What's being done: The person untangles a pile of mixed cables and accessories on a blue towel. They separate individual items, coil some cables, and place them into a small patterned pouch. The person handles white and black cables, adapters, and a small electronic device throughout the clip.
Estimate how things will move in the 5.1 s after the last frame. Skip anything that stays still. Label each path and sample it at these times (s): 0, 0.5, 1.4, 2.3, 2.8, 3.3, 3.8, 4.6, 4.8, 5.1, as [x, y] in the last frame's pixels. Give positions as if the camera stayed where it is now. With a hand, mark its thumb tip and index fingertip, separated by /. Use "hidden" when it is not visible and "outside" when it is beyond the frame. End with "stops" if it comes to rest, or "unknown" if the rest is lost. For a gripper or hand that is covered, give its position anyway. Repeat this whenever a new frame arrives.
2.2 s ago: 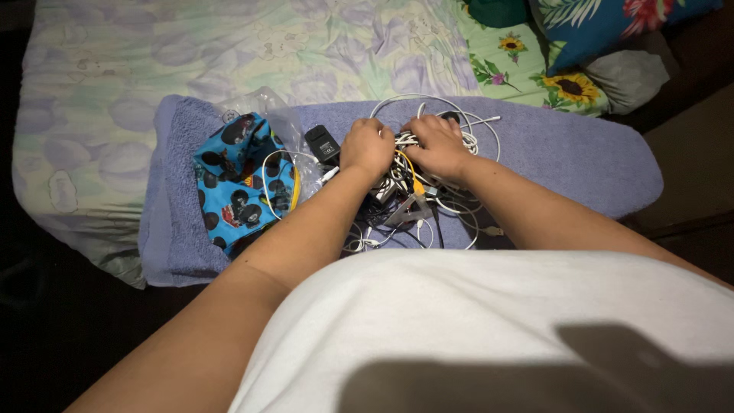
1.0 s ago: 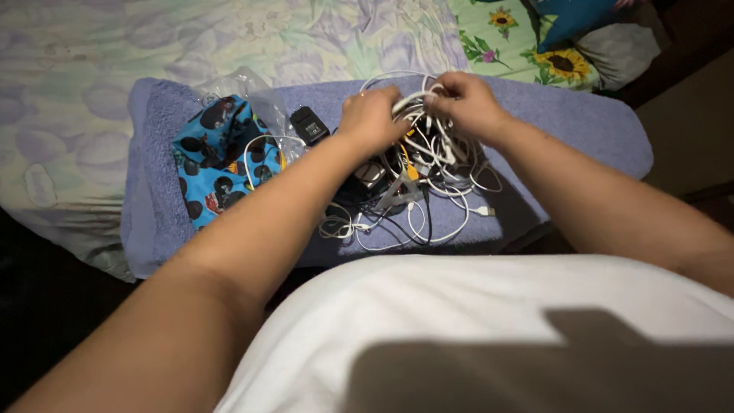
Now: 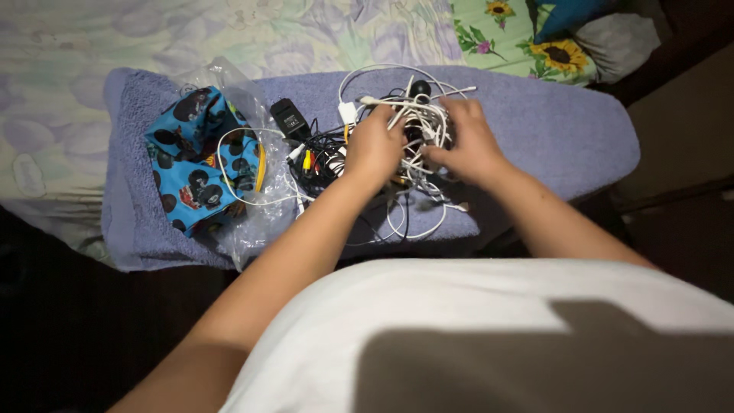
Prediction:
tangled bunch of cables: [401, 147] [392, 143] [376, 143] [381, 150] [382, 152] [376, 149] [358, 153] [373, 158] [369, 151] [376, 151]
left hand: [403, 122]/[398, 124] [341, 114]/[345, 123] [307, 109]/[280, 59] [396, 136]/[392, 130] [389, 134]/[388, 123] [369, 111]/[368, 108] [379, 125]/[379, 101] [358, 105]/[345, 103] [320, 103]/[310, 106] [340, 117]/[333, 82]
right hand: [426, 152]/[441, 99] [491, 120]/[485, 111] [487, 100]/[487, 95] [432, 132]/[439, 125] [460, 114]/[461, 110] [524, 115]/[517, 121] [387, 165]/[384, 134] [441, 127]/[430, 105] [484, 105]/[484, 88] [488, 125]/[472, 113]

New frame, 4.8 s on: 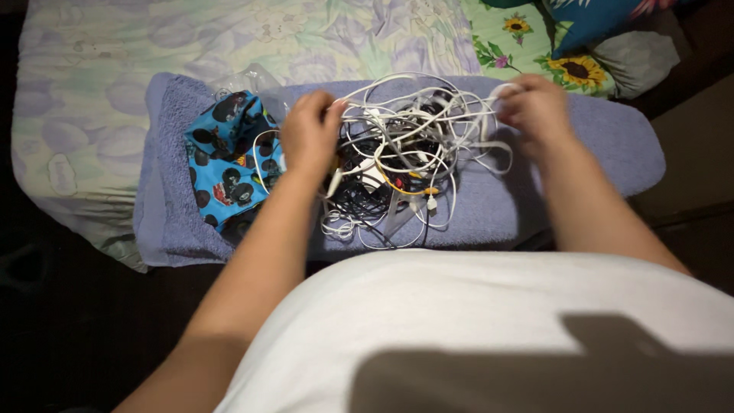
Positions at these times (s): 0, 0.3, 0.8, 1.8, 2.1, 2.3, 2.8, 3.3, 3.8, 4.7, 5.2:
tangled bunch of cables: [388, 151] [394, 151] [399, 157] [396, 156] [383, 154] [389, 154] [383, 151] [381, 155] [373, 150] [366, 152] [377, 149]
white USB cable: hidden hidden hidden [502, 134] [518, 124] [487, 148] [548, 124] [553, 135] [525, 167] [502, 168] [508, 110]
left hand: [345, 104]/[334, 106] [364, 115]/[359, 82] [411, 131]/[401, 126] [406, 131]/[398, 120] [422, 164]/[422, 138] [397, 146]/[392, 133] [387, 145]/[384, 133] [397, 132]/[400, 126] [395, 145]/[401, 127] [451, 124]/[447, 104] [297, 81]/[302, 83]
right hand: [499, 110]/[500, 94] [502, 130]/[487, 118] [426, 162]/[434, 149] [531, 92]/[544, 82] [447, 162]/[444, 149] [484, 111]/[484, 105] [592, 118]/[599, 120] [420, 129]/[417, 119] [456, 100]/[460, 99] [445, 115]/[447, 118] [506, 114]/[511, 110]

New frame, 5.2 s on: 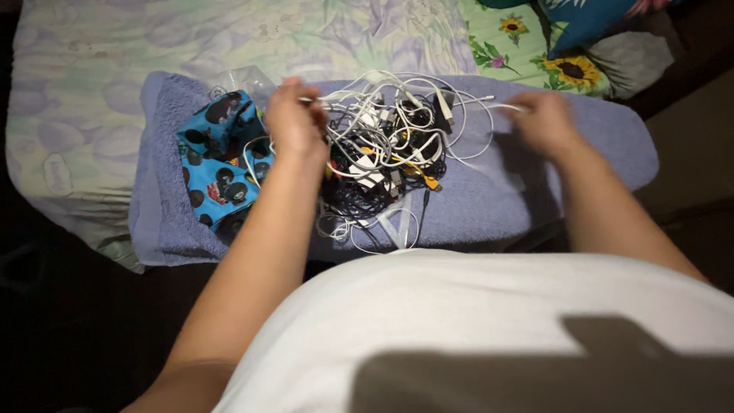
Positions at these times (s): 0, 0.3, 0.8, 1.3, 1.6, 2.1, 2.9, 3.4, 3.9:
white USB cable: [505, 107] [515, 69] [510, 116] [480, 176] [519, 132] [518, 95] [509, 127] [518, 84] [562, 157]
left hand: [293, 80]/[297, 82] [318, 75]/[321, 72] [379, 97]/[380, 100] [373, 112]/[372, 117] [380, 115]/[377, 117] [374, 124]/[370, 121] [472, 85]/[468, 92] [331, 64]/[342, 67] [433, 89]/[437, 92]
right hand: [502, 110]/[507, 107] [518, 77]/[522, 69] [410, 142]/[411, 131] [473, 87]/[484, 73] [403, 148]/[399, 135] [538, 27]/[539, 31] [490, 87]/[485, 72] [661, 100]/[657, 96] [573, 138]/[571, 108]

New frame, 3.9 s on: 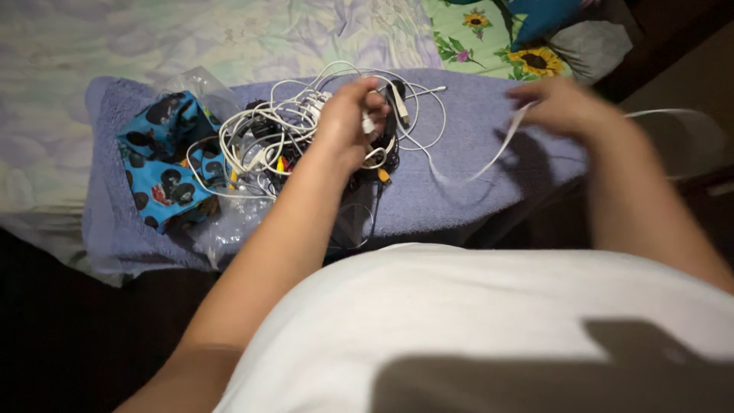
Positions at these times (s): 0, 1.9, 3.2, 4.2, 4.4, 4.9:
white USB cable: [505, 143] hidden [596, 66] [530, 88] [531, 82] [461, 90]
left hand: [367, 82]/[372, 86] [554, 76]/[499, 3] [529, 131]/[527, 135] [454, 128]/[459, 125] [431, 123]/[434, 113] [483, 168]/[489, 163]

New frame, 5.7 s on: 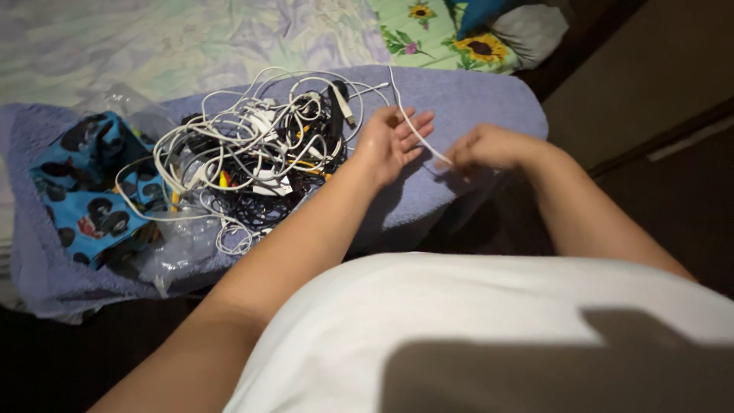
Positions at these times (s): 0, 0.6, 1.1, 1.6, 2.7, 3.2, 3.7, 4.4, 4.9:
tangled bunch of cables: [255, 155] [255, 155] [255, 155] [222, 162] [220, 146] [205, 144] [227, 157] [215, 161] [233, 155]
white USB cable: [408, 124] [433, 121] [440, 130] [305, 136] stops
left hand: [402, 116]/[418, 112] [444, 165]/[447, 156] [358, 137]/[363, 123] [257, 131]/[258, 124] [289, 140]/[277, 134] [305, 126]/[303, 86] [232, 115]/[252, 114] [264, 151]/[250, 131] [255, 133]/[240, 127]
right hand: [459, 166]/[446, 167] [436, 141]/[431, 131] [434, 99]/[440, 93] [287, 89]/[283, 54] outside/[465, 17] [385, 103]/[379, 117] [349, 134]/[352, 141] [294, 76]/[293, 73] [370, 51]/[365, 57]

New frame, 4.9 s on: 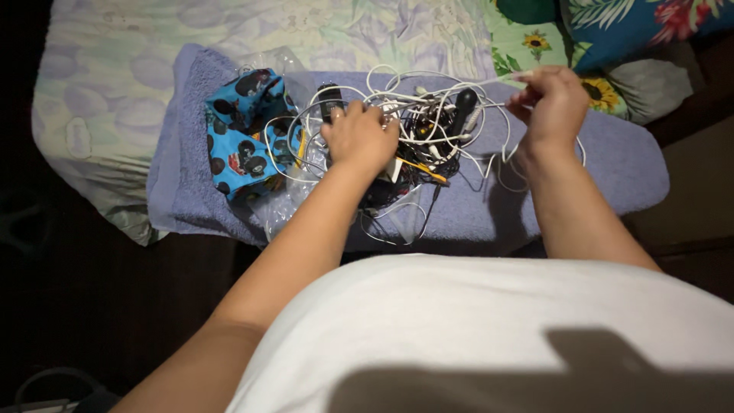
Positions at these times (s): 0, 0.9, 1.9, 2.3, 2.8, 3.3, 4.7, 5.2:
tangled bunch of cables: [392, 140] [395, 140] [369, 134] [378, 140] [361, 133] [359, 135] [375, 135] [371, 131]
white charging cable: hidden hidden hidden [500, 122] [442, 141] [415, 124] [452, 87] [497, 190]
left hand: [394, 125]/[379, 116] [390, 146]/[392, 130] [430, 108]/[432, 83] [312, 102]/[323, 99] [441, 149]/[437, 144] [450, 156]/[443, 138] [395, 84]/[410, 87] [490, 80]/[493, 83]
right hand: [531, 77]/[523, 81] [458, 77]/[450, 82] [435, 103]/[441, 100] [522, 128]/[523, 130] [452, 65]/[438, 69] [424, 99]/[415, 102] [476, 78]/[462, 82] [545, 169]/[553, 128]

